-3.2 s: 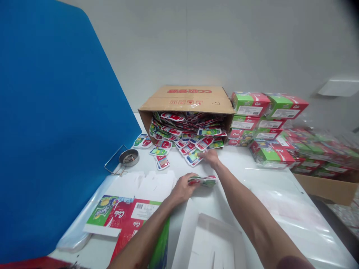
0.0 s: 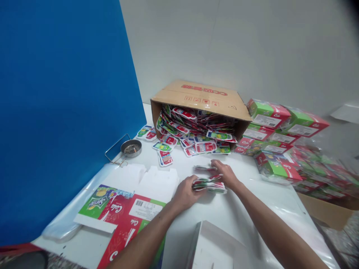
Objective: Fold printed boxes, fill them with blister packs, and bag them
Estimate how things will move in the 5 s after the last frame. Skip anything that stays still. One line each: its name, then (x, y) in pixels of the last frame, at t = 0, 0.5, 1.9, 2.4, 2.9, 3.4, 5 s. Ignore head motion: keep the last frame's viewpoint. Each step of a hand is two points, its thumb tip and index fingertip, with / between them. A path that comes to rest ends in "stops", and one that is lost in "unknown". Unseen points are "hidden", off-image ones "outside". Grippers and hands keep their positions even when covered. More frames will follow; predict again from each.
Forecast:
red and green blister pack: (205, 147) (205, 147) (204, 146) (204, 154) (201, 172) hidden hidden
left hand: (206, 190)/(201, 188) (206, 190)/(201, 187) (206, 191)/(202, 188) (206, 191)/(201, 187) (205, 188)/(190, 167) (207, 187)/(202, 177) (208, 189)/(198, 174)
right hand: (211, 171)/(209, 166) (214, 169)/(214, 165) (209, 143)/(210, 144) (208, 148)/(210, 149) (209, 176)/(206, 178) (216, 155)/(214, 149) (201, 169)/(201, 171)

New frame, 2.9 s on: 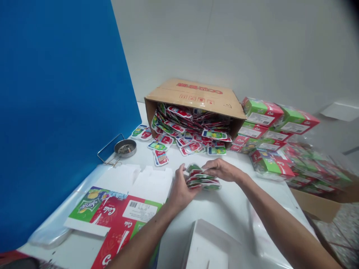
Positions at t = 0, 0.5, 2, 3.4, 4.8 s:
left hand: (200, 186)/(186, 166) (203, 186)/(197, 176) (203, 187)/(194, 172) (205, 192)/(202, 179) (206, 196)/(193, 164)
right hand: (204, 174)/(201, 176) (211, 153)/(209, 147) (196, 168)/(196, 170) (224, 157)/(226, 157) (218, 175)/(216, 171)

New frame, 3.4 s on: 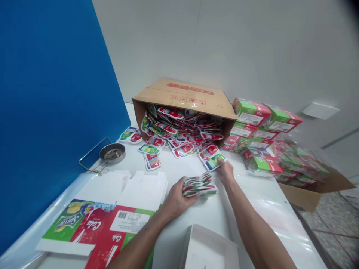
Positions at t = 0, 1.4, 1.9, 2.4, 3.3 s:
red and green blister pack: (211, 158) (211, 161) (208, 163) (203, 158) (202, 163)
left hand: (199, 196)/(196, 183) (201, 200)/(186, 168) (202, 203)/(199, 189) stops
right hand: (218, 158)/(220, 158) (212, 177)/(210, 173) (212, 174)/(208, 159) (210, 158)/(206, 156) (214, 170)/(209, 169)

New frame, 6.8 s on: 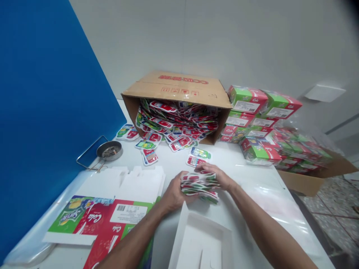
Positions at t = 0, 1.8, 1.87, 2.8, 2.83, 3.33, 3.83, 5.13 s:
stack of red and green blister packs: (199, 185) (199, 182) (199, 182) (206, 174) (204, 173) hidden (211, 209) (200, 203)
printed Cola/Sprite box with white interior: (204, 241) (204, 241) (204, 241) (204, 241) (204, 241) (201, 211) (202, 220) (201, 216)
right hand: (206, 164)/(200, 166) (210, 211)/(205, 169) (207, 208)/(204, 172) (215, 195)/(208, 168) (218, 193)/(211, 167) (221, 205)/(217, 202) (221, 215)/(212, 198) (213, 206)/(212, 205)

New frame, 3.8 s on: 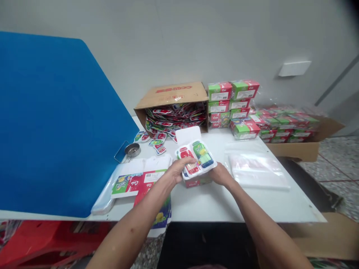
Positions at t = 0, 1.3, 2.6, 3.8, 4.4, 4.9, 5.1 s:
stack of red and green blister packs: (196, 159) (194, 164) (191, 165) (192, 164) (193, 166) (193, 171) (194, 170)
left hand: (198, 162)/(199, 157) (195, 162)/(184, 158) (183, 169)/(183, 164) (184, 171)/(181, 160) (178, 163)/(179, 159) unknown
right hand: (210, 170)/(204, 163) (202, 163)/(204, 166) (185, 163)/(184, 158) (199, 165)/(201, 157) (204, 158)/(205, 154) (175, 164)/(180, 170) (179, 168)/(180, 171)

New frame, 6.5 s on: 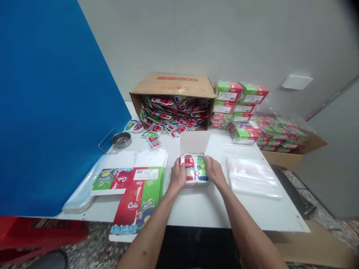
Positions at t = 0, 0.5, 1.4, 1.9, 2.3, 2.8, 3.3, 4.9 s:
printed Cola/Sprite box with white interior: (195, 172) (196, 171) (198, 180) (197, 184) (197, 183) (196, 180) (196, 181) (200, 159)
left hand: (183, 163)/(183, 158) (184, 163)/(185, 154) (190, 187)/(197, 178) (178, 198)/(197, 189) (187, 199)/(198, 195) (190, 201)/(198, 193) (191, 200)/(200, 191) (202, 145)/(199, 148)
right hand: (207, 156)/(203, 161) (205, 159)/(201, 152) (208, 183)/(202, 177) (209, 203)/(199, 195) (205, 207)/(199, 196) (205, 202)/(200, 194) (206, 200)/(200, 193) (209, 147)/(207, 151)

